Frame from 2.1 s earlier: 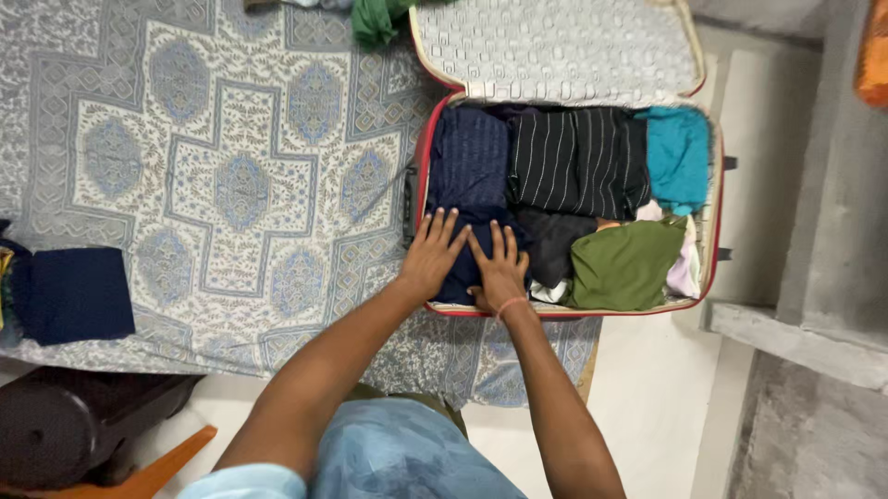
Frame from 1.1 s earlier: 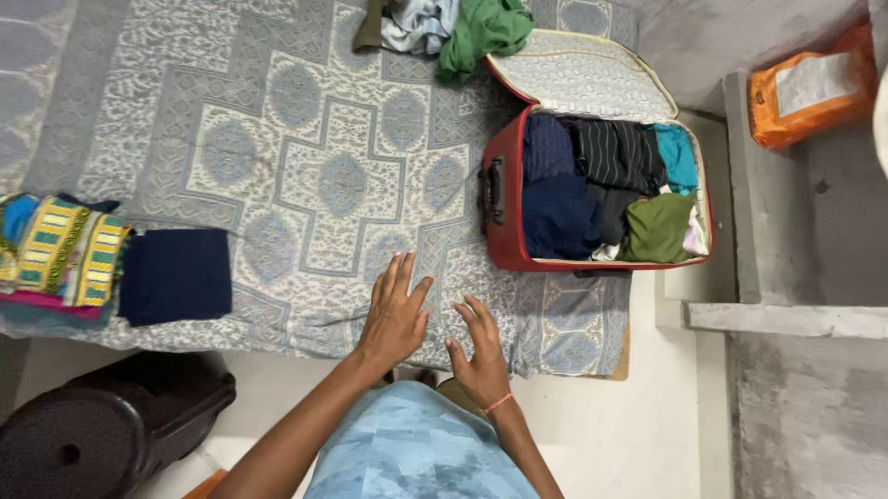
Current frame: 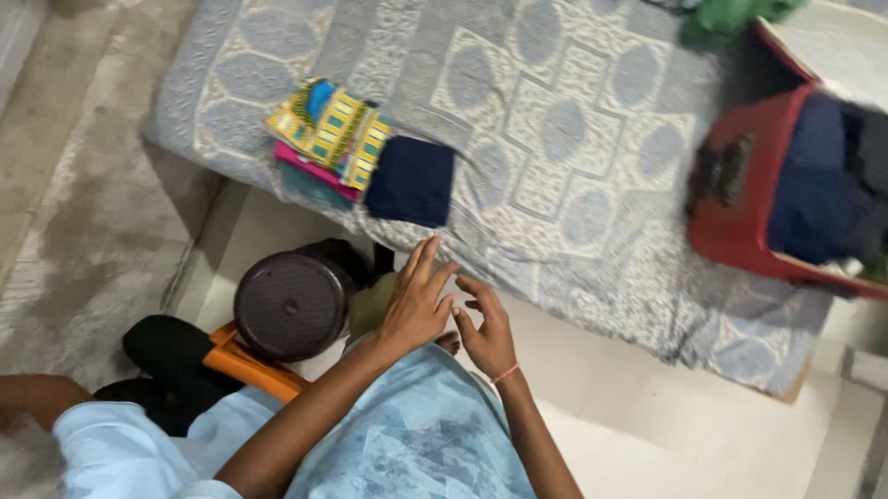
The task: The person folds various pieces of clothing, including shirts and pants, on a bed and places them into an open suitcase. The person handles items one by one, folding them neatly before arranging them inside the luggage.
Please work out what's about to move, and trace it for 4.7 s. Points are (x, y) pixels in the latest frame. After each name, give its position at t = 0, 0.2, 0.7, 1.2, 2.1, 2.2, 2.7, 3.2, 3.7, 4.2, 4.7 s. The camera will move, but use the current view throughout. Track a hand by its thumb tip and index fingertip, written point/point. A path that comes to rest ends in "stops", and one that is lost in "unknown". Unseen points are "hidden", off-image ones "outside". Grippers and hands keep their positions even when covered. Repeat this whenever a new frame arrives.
yellow, blue and pink patterned garment: (330, 137) (330, 137) (373, 172) (366, 185) (350, 183) (350, 179) (350, 218) (476, 331) outside outside (787, 461)
left hand: (453, 297)/(456, 264) (409, 243)/(406, 213) (344, 156)/(333, 118) (346, 170)/(342, 153) (331, 153)/(338, 148) (330, 148)/(337, 142) (310, 184)/(324, 164) (446, 318)/(467, 267) (617, 495)/(658, 428) outside/(749, 461) (769, 427)/(785, 399)
right hand: (455, 310)/(458, 278) (416, 257)/(418, 231) (408, 186)/(423, 157) (393, 201)/(394, 185) (397, 167)/(391, 169) (400, 159)/(389, 162) (389, 234)/(395, 217) (493, 354)/(506, 316) outside outside (769, 477)/(788, 466)

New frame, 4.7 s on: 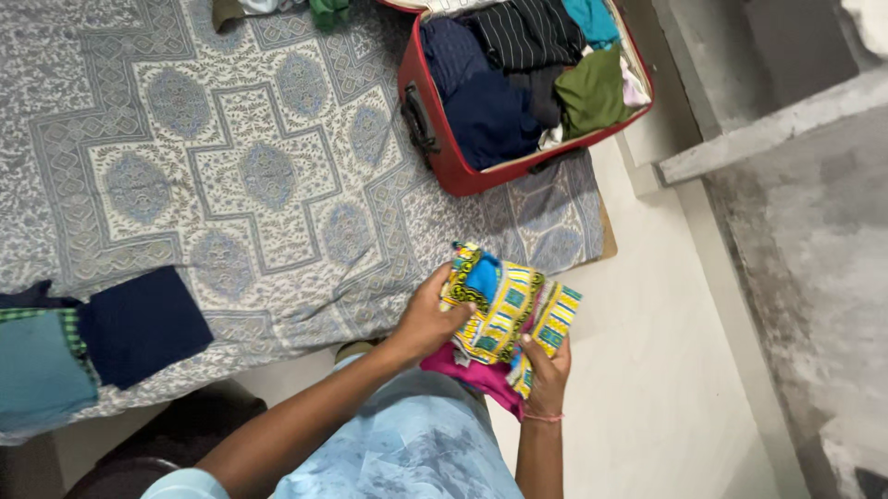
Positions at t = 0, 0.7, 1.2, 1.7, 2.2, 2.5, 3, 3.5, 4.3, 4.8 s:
yellow, blue and pink patterned garment: (502, 322) (509, 196) (482, 104) (475, 133) (476, 111) stops
grey-teal folded garment: (36, 371) (36, 371) (36, 371) (36, 371) (36, 371) (36, 371) (36, 371) (36, 371) (36, 371) (79, 324)
left hand: (473, 306)/(473, 272) (478, 204)/(474, 186) (458, 145)/(436, 101) (459, 192)/(465, 170) (473, 208)/(473, 166) (497, 200)/(515, 158) (388, 312)/(390, 280) (286, 388)/(282, 360) (21, 378)/outside (69, 349)/(3, 332)
right hand: (525, 333)/(539, 308) (531, 192)/(532, 160) (510, 132)/(527, 80) (485, 187)/(480, 155) (490, 191)/(497, 149) (544, 193)/(595, 170) (419, 285)/(412, 272) (309, 364)/(297, 350) (127, 343)/(117, 333) (124, 323)/(97, 282)

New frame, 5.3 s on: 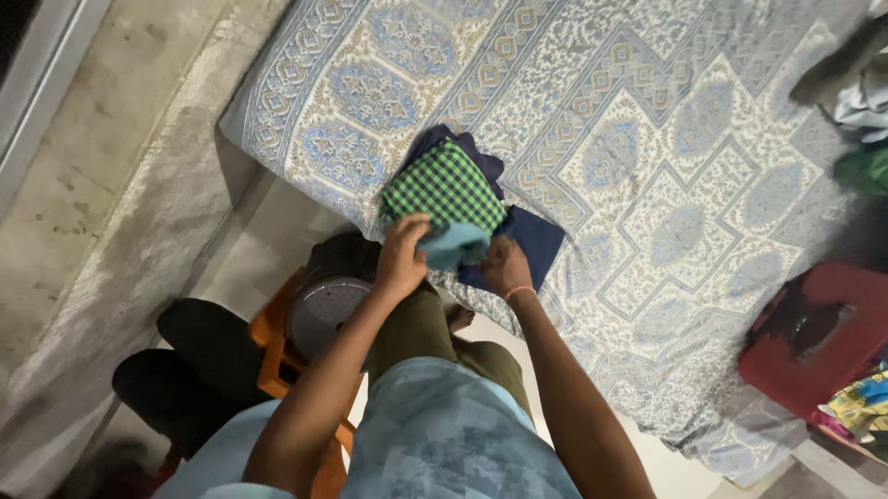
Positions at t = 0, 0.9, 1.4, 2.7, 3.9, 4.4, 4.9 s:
grey-teal folded garment: (454, 245) outside outside outside (853, 371) (871, 378) (871, 378)
left hand: (421, 251)/(426, 226) (640, 465)/(652, 408) outside/(720, 492) (877, 424)/outside (762, 359)/(788, 320) (772, 439)/(798, 421) (717, 416)/(732, 393)
right hand: (485, 258)/(493, 249) (663, 497)/(650, 429) outside outside (795, 375)/(831, 346) (763, 436)/(792, 423) (730, 446)/(766, 429)

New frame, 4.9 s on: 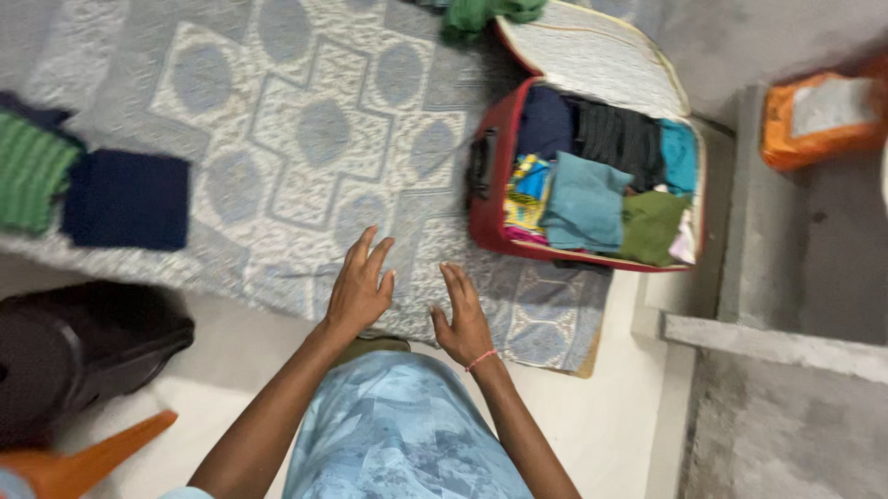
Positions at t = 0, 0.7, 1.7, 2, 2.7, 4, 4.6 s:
green checked garment: (28, 172) (28, 172) (62, 180) (61, 198) outside (442, 270) (592, 170)
left hand: (391, 274)/(389, 240) (232, 305)/(217, 270) (100, 207)/(67, 174) (95, 222)/(85, 205) (45, 249)/(55, 229) (428, 247)/(430, 218) (557, 180)/(536, 138)
right hand: (436, 308)/(446, 265) (267, 329)/(275, 283) (147, 221)/(159, 175) (144, 217)/(143, 196) (52, 255)/(105, 221) (467, 311)/(481, 298) (608, 208)/(641, 190)

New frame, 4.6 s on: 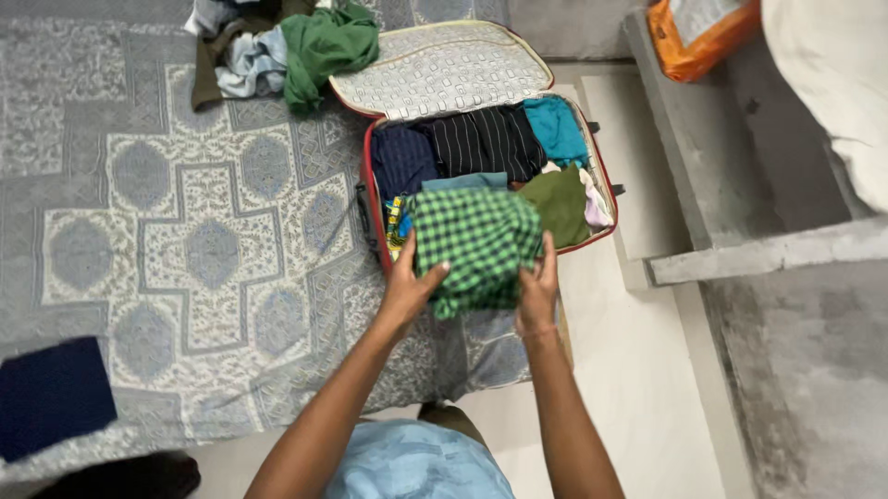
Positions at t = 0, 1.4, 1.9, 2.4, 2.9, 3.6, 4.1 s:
green checked garment: (475, 247) (482, 228) (473, 236) stops
navy square-folded garment: (53, 395) (53, 395) (53, 395) (53, 395) (53, 395) (53, 395) (132, 389)
left hand: (447, 266)/(415, 228) (456, 258)/(462, 231) (416, 334)/(423, 312) (359, 414)/(368, 386) outside (78, 443)/(74, 420) (127, 424)/(112, 403)
right hand: (516, 264)/(543, 233) (488, 261)/(495, 206) (483, 339)/(512, 296) (399, 416)/(431, 367) outside/(245, 444) (152, 441)/(179, 400) (177, 412)/(221, 384)

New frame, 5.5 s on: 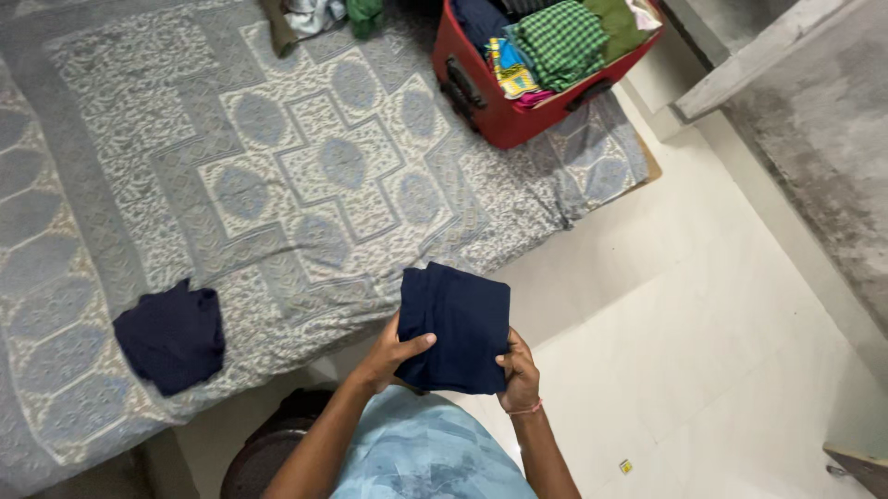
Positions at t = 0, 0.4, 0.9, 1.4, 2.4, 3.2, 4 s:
navy square-folded garment: (455, 328) (521, 288) (554, 194) (550, 126) (560, 77) (486, 1) outside
left hand: (432, 339)/(426, 303) (502, 304)/(491, 261) (533, 234)/(506, 191) (529, 176)/(492, 140) (536, 136)/(497, 111) (483, 61)/(440, 38) (455, 41)/(437, 13)
right hand: (502, 360)/(484, 324) (547, 327)/(536, 300) (556, 223)/(566, 214) (553, 150)/(558, 141) (559, 108)/(561, 97) (501, 44)/(507, 29) (503, 31)/(495, 3)

